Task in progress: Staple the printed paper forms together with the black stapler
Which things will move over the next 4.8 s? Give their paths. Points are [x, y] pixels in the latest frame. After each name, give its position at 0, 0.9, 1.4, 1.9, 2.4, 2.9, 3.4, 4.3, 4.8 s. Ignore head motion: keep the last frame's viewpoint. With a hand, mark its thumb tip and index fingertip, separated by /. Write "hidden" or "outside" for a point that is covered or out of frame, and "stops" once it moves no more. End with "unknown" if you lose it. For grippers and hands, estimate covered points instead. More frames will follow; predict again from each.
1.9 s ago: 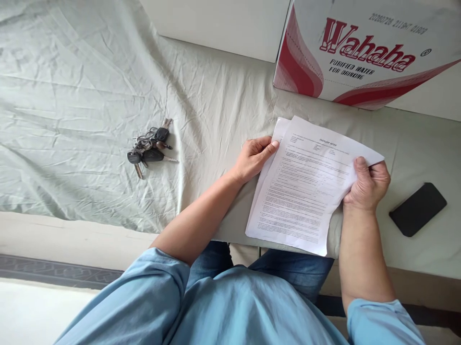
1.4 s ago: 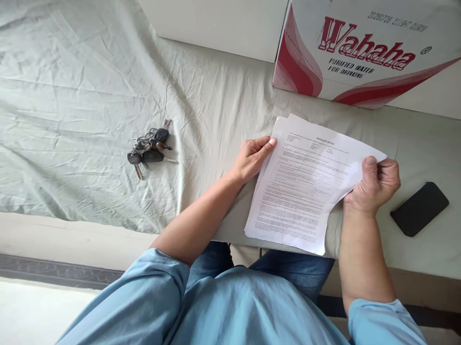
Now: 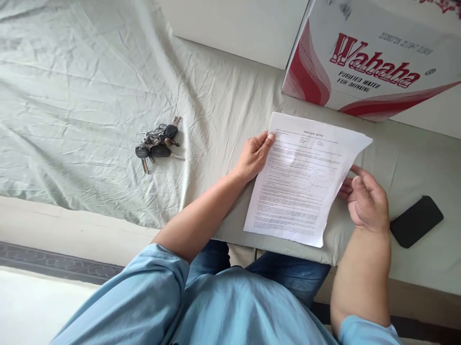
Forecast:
stack of printed paper forms: [300, 179] [349, 185] [355, 184] [311, 213] [298, 230] [300, 227] [303, 224] [305, 225] [309, 241]
left hand: [280, 133]/[265, 153] [271, 151]/[272, 135] [286, 160]/[277, 162] [293, 173]/[265, 170] [288, 170]/[288, 174] [280, 162]/[287, 152] [278, 159]/[288, 149] [278, 166]/[305, 164] [279, 166]/[302, 148]
right hand: [353, 176]/[347, 168] [366, 221]/[390, 222] [349, 212]/[369, 190] [380, 237]/[360, 219] [325, 184]/[323, 185] [325, 181]/[326, 183] [333, 182]/[334, 186] [338, 184]/[338, 186] [342, 214]/[347, 211]

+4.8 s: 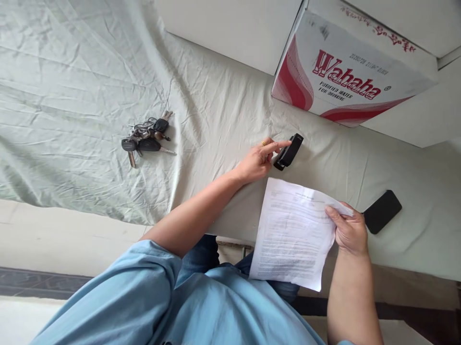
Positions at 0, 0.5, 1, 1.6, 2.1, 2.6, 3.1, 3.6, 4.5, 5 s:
stack of printed paper forms: [295, 233] [294, 188] [295, 187] [293, 188] [296, 191] [297, 191] [297, 190] [293, 194] stops
black stapler: [289, 151] hidden hidden hidden [300, 134] stops
left hand: [269, 163]/[290, 147] [289, 152]/[261, 161] [281, 139]/[260, 156] [277, 137]/[256, 155] [284, 146]/[266, 156] [285, 145]/[268, 158] [281, 141]/[261, 159] [280, 143]/[260, 160] [284, 143]/[266, 159] [283, 145]/[266, 160]
right hand: [323, 206]/[328, 205] [326, 162]/[331, 161] [336, 163]/[337, 164] [334, 164]/[335, 169] [339, 164]/[343, 168] [341, 164]/[344, 170] [347, 165]/[348, 172] [338, 165]/[346, 165] [337, 167]/[348, 163] [338, 167]/[352, 161]

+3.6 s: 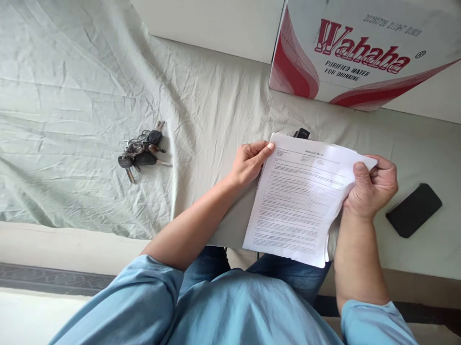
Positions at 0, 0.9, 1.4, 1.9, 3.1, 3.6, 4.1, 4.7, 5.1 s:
stack of printed paper forms: [301, 199] [300, 201] [301, 200] [297, 194] [346, 188] [321, 183] [300, 227] [298, 231] [306, 224]
left hand: [281, 144]/[261, 163] [284, 145]/[268, 162] [283, 146]/[267, 163] [281, 139]/[256, 158] [273, 165]/[268, 159] [278, 149]/[250, 156] [283, 179]/[271, 186] [284, 161]/[287, 159] [275, 159]/[285, 152]
right hand: [354, 162]/[365, 160] [354, 165]/[368, 157] [355, 165]/[373, 155] [358, 162]/[355, 150] [344, 220]/[353, 202] [330, 230]/[331, 210] [339, 206]/[334, 189] [319, 182]/[319, 183] [330, 179]/[331, 183]

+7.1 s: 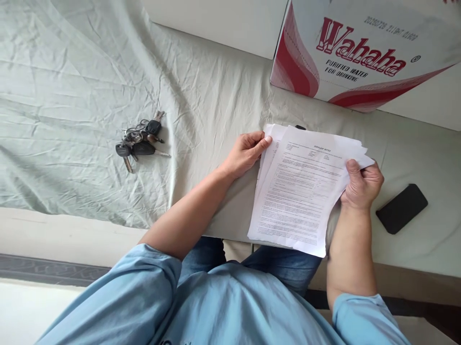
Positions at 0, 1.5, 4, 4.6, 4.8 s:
stack of printed paper forms: [301, 190] [301, 189] [354, 176] [320, 177] [312, 188]
left hand: [280, 138]/[256, 153] [279, 138]/[259, 157] [277, 162]/[271, 161] [279, 148]/[262, 155] [279, 156]/[266, 160]
right hand: [346, 159]/[352, 164] [356, 159]/[361, 164] [371, 218]/[401, 194] [320, 227]/[323, 211] [347, 232]/[339, 217]

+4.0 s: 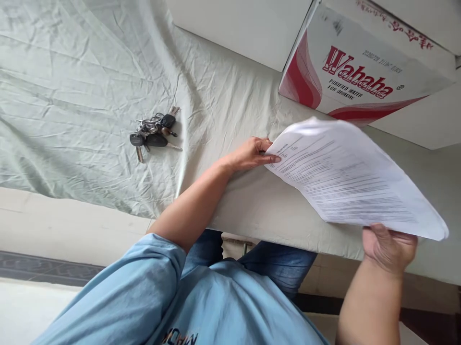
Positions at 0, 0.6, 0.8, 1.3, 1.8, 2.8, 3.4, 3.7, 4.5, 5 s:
stack of printed paper forms: [349, 179] [319, 180] [311, 189] [292, 218] [293, 226] [300, 227] [296, 224] [295, 241] [296, 198] [298, 195]
black stapler: [302, 135] [302, 135] [302, 135] [302, 135] [302, 135] [297, 150] [296, 151] [304, 139] stops
left hand: [282, 163]/[275, 163] [286, 151]/[268, 156] [285, 158]/[271, 161] [280, 175]/[271, 179] [276, 163]/[279, 165] [276, 157]/[288, 153] [272, 159]/[291, 161] [273, 158]/[288, 144] [280, 176]/[256, 182] [276, 168]/[250, 181]
right hand: [362, 217]/[387, 198] [316, 226]/[319, 213] [340, 231]/[332, 219] [326, 187]/[322, 185] [320, 188]/[321, 199] [326, 185]/[324, 192] [325, 186]/[321, 189] [332, 212]/[327, 209] [335, 178]/[338, 180] [342, 174]/[338, 177]

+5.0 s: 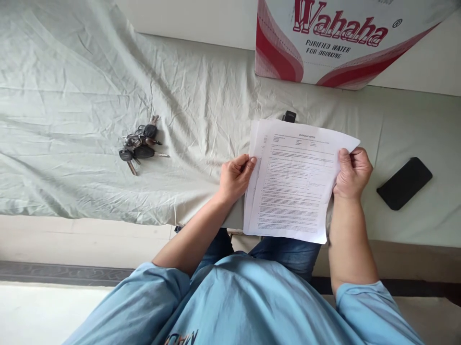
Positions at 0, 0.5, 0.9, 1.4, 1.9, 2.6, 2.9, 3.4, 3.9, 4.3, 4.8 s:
stack of printed paper forms: [294, 180] [293, 183] [293, 181] [293, 180] [297, 182] [297, 177] [293, 180] [291, 181] [291, 181] [287, 182] [288, 168]
left hand: [262, 156]/[241, 174] [259, 155]/[250, 173] [260, 158]/[245, 176] [256, 155]/[244, 176] [260, 160]/[260, 175] [258, 156]/[248, 175] [257, 157]/[253, 175] [259, 158]/[253, 176] [258, 157]/[257, 175] [257, 157]/[256, 174] [241, 145]/[246, 163]
right hand: [341, 149]/[340, 153] [333, 152]/[334, 154] [337, 153]/[338, 160] [339, 152]/[342, 151] [341, 149]/[343, 152] [349, 146]/[349, 151] [341, 149]/[341, 156] [335, 150]/[336, 154] [333, 151]/[335, 155] [333, 152]/[337, 140] [312, 212]/[314, 198]

